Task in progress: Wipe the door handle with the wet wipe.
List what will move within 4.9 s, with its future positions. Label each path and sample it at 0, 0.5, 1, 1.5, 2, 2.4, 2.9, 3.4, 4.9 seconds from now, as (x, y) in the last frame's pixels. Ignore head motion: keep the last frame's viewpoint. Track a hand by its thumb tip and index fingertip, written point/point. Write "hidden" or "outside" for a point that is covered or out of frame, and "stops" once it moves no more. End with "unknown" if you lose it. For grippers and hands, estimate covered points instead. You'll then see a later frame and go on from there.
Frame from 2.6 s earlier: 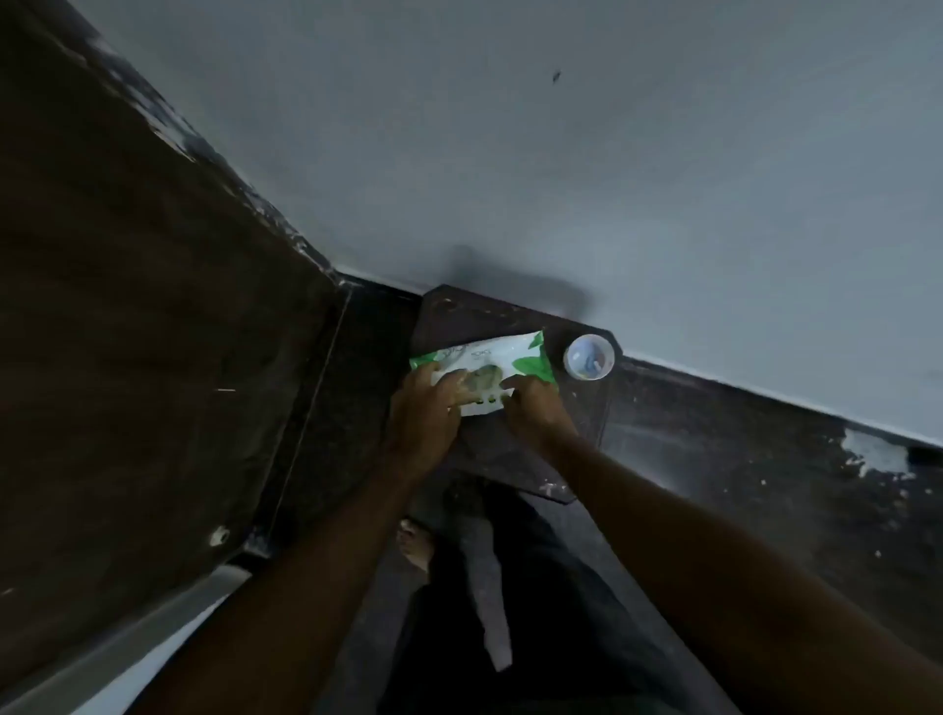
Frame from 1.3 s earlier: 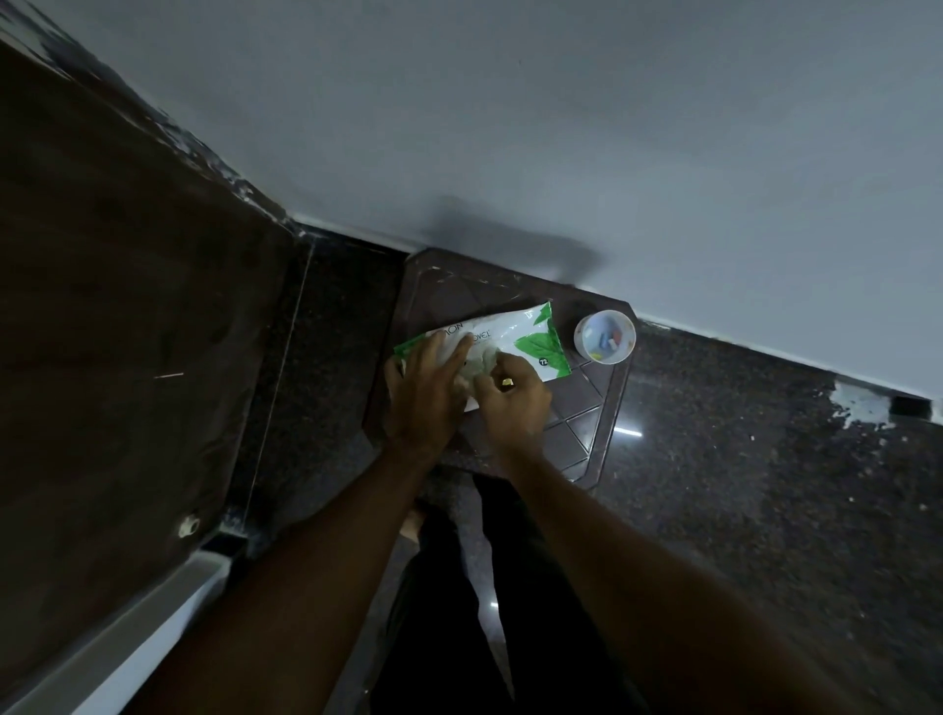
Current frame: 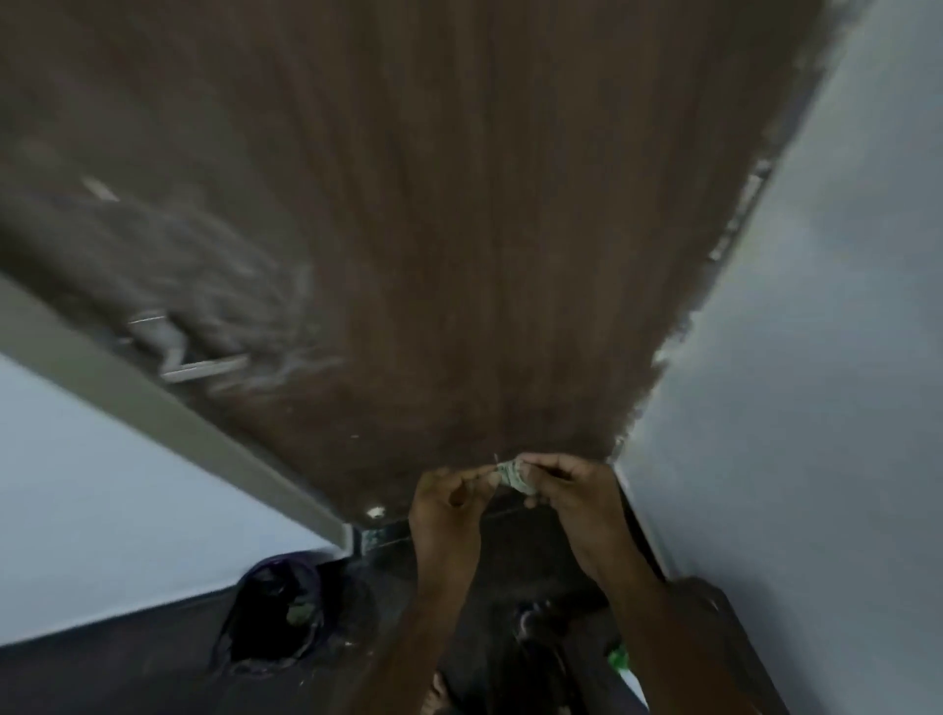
crumpled pale green wet wipe: (514, 475) (249, 453) (150, 423) (158, 359) (171, 361) (169, 366) (167, 373) (204, 366) (200, 361)
left hand: (493, 474)/(496, 472) (239, 452)/(243, 437) (121, 420)/(157, 411) (141, 389)/(145, 383) (135, 378)/(138, 370) (127, 389)/(133, 377) (151, 384)/(147, 375) (151, 386)/(140, 376) (176, 397)/(171, 383)
right hand: (524, 469)/(519, 460) (254, 456)/(242, 430) (164, 424)/(148, 399) (174, 364)/(163, 347) (183, 367)/(174, 357) (163, 390)/(162, 373) (179, 367)/(172, 355) (203, 375)/(200, 359) (199, 353)/(201, 355)

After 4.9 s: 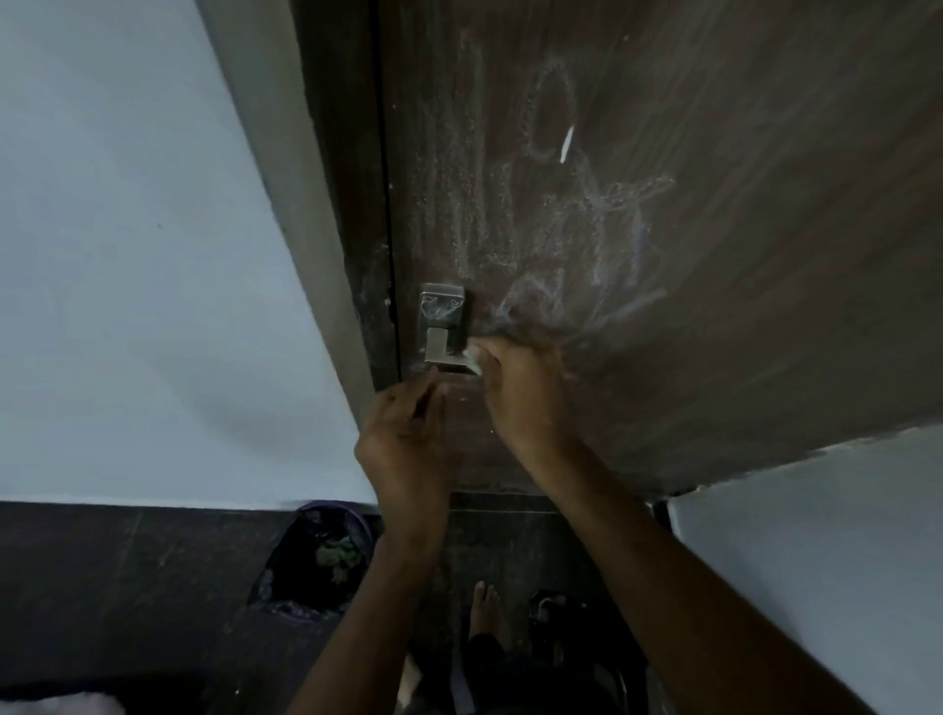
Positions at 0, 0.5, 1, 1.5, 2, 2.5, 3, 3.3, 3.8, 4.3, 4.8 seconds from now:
crumpled pale green wet wipe: (473, 358) (493, 356) (511, 354) (535, 374) (448, 374) (427, 374) (405, 367) (466, 348) (508, 371) (528, 373) (527, 367)
left hand: (437, 395)/(432, 374) (419, 392)/(412, 370) (424, 392)/(418, 369) (437, 401)/(428, 376) (429, 391)/(422, 371) (413, 395)/(400, 373) (422, 396)/(414, 373) (420, 396)/(407, 376) (450, 391)/(438, 372) (475, 395)/(462, 370) (471, 400)/(458, 376)
right hand: (478, 350)/(467, 346) (440, 334)/(448, 375) (522, 351)/(517, 355) (523, 381)/(528, 376) (434, 386)/(431, 384) (429, 385)/(419, 377) (417, 385)/(405, 374) (454, 368)/(446, 354) (499, 387)/(497, 371) (512, 388)/(510, 374) (539, 367)/(541, 355)

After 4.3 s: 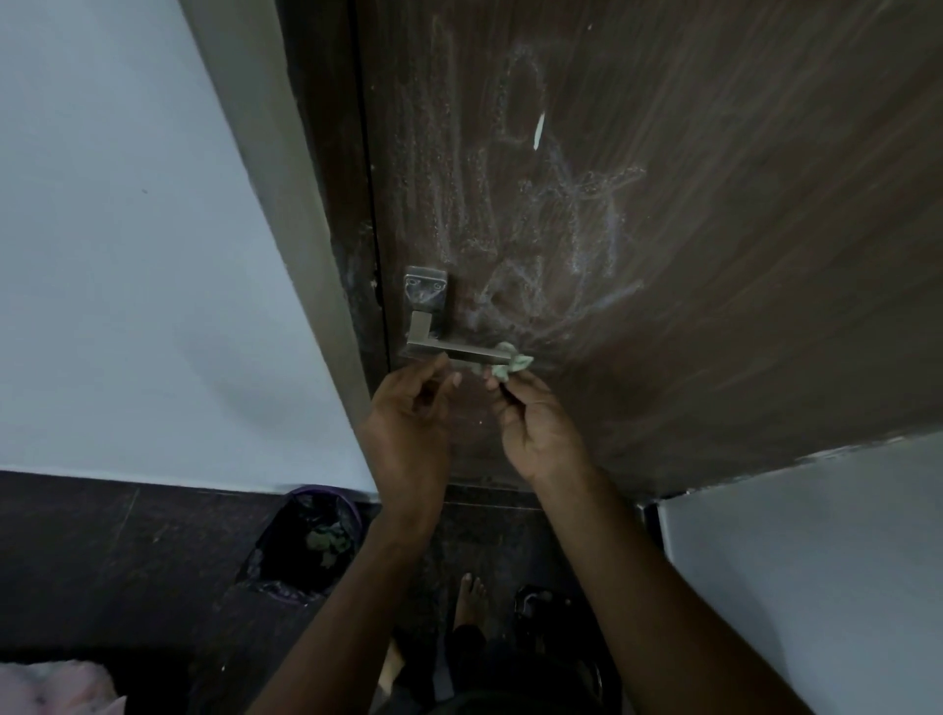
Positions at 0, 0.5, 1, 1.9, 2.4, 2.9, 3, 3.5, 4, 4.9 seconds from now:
crumpled pale green wet wipe: (510, 361) (509, 355) (501, 373) (411, 317) (393, 279) (391, 311) (416, 309) (393, 290) (417, 315) (420, 333)
left hand: (455, 378)/(444, 354) (451, 383)/(440, 360) (442, 382)/(427, 356) (405, 363)/(396, 341) (388, 364)/(375, 342) (384, 361)/(370, 339) (387, 360)/(373, 337) (396, 339)/(379, 306) (399, 319)/(389, 303) (425, 354)/(427, 341)
right hand: (494, 376)/(492, 361) (521, 355)/(524, 345) (493, 377)/(490, 366) (419, 313)/(410, 288) (409, 291)/(394, 275) (412, 327)/(404, 311) (426, 318)/(415, 302) (402, 300)/(398, 287) (464, 337)/(442, 322) (455, 379)/(440, 368)

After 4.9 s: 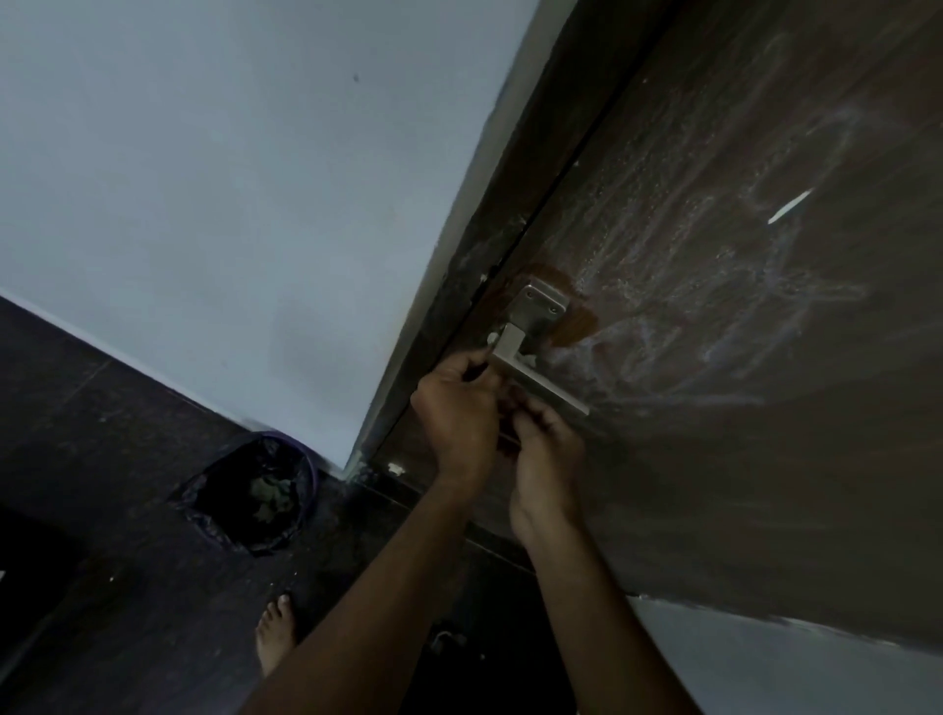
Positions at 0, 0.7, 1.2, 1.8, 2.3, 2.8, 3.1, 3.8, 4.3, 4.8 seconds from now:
crumpled pale green wet wipe: (498, 345) (533, 383) (564, 416) (550, 336) (556, 325) (518, 314) (507, 308) (506, 314) (482, 359) (535, 365)
left hand: (492, 368)/(501, 357) (431, 403)/(463, 375) (457, 374)/(484, 349) (483, 352)/(505, 321) (469, 348)/(500, 312) (463, 342)/(479, 298) (474, 342)/(484, 296) (489, 318)/(493, 304) (468, 364)/(477, 356) (512, 393)/(526, 391)

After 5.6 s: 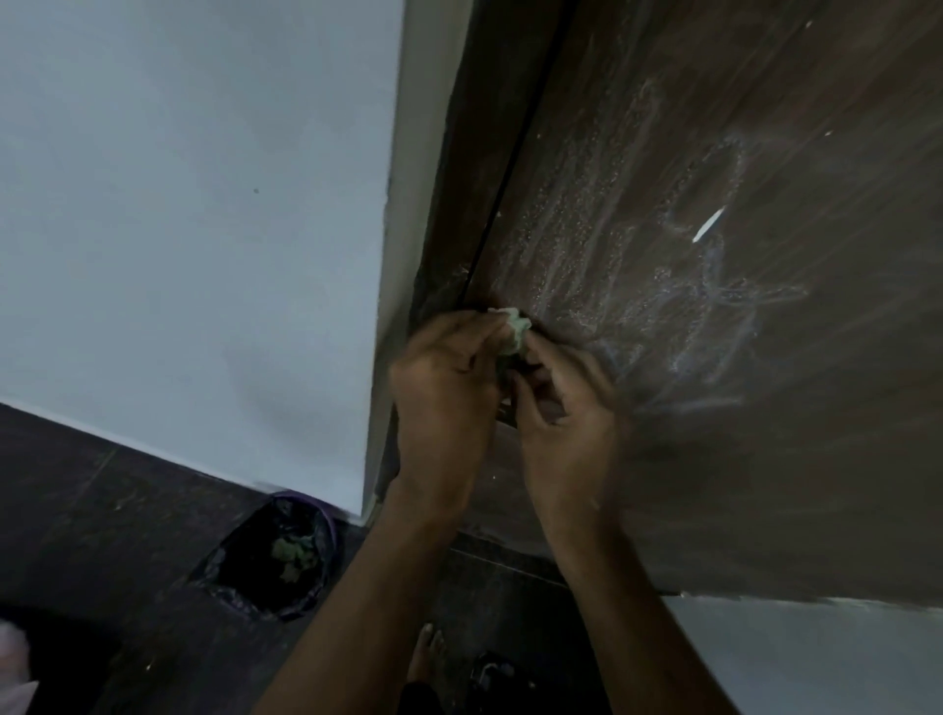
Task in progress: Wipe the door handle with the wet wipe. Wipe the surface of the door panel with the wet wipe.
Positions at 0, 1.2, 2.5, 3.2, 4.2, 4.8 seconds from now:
crumpled pale green wet wipe: (511, 329) (505, 347) (445, 282) (425, 334) (453, 319) (495, 171)
left hand: (483, 340)/(495, 313) (474, 366)/(471, 343) (420, 400)/(422, 373) (420, 364)/(440, 359) (453, 314)/(466, 317) (503, 193)/(489, 171)
right hand: (520, 373)/(529, 328) (529, 348)/(530, 336) (472, 267)/(461, 265) (433, 356)/(436, 379) (507, 342)/(498, 323) (588, 294)/(579, 267)

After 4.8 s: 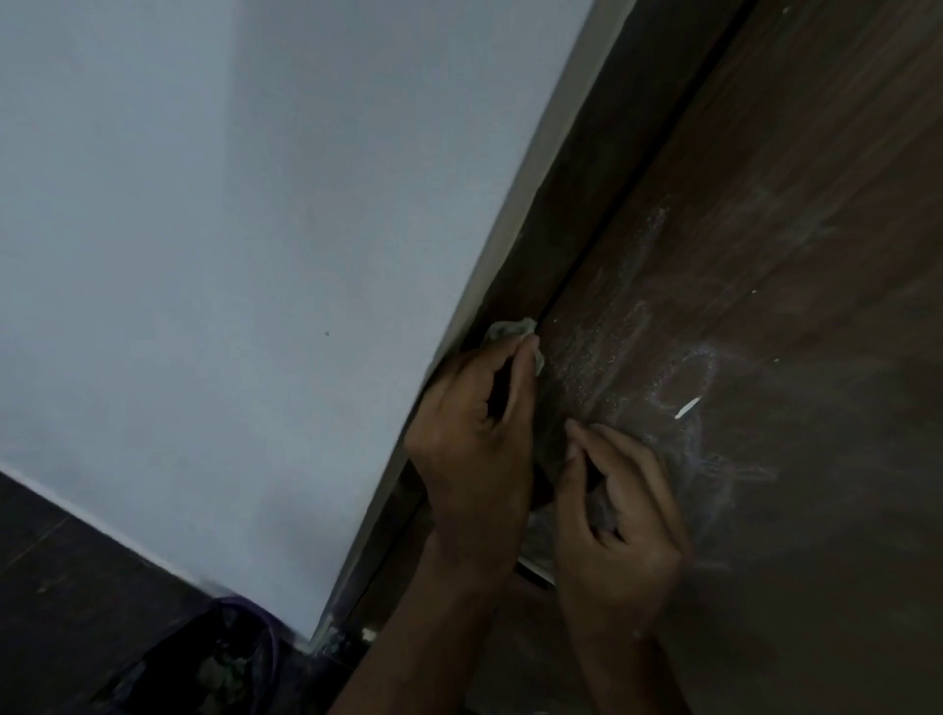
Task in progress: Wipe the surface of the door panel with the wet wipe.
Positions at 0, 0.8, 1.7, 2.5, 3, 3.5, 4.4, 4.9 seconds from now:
crumpled pale green wet wipe: (516, 339) (514, 395) (497, 432) (546, 431) (510, 440) (776, 372) (659, 346) (707, 399)
left hand: (520, 357)/(511, 338) (492, 399)/(503, 369) (470, 444)/(483, 411) (519, 407)/(527, 374) (483, 430)/(491, 395) (549, 448)/(559, 413) (616, 357)/(629, 320) (620, 392)/(636, 367)
right hand: (583, 448)/(577, 422) (533, 412)/(540, 363) (523, 437)/(517, 396) (579, 441)/(572, 413) (537, 446)/(525, 424) (809, 399)/(822, 373) (686, 359)/(702, 343) (728, 425)/(745, 408)

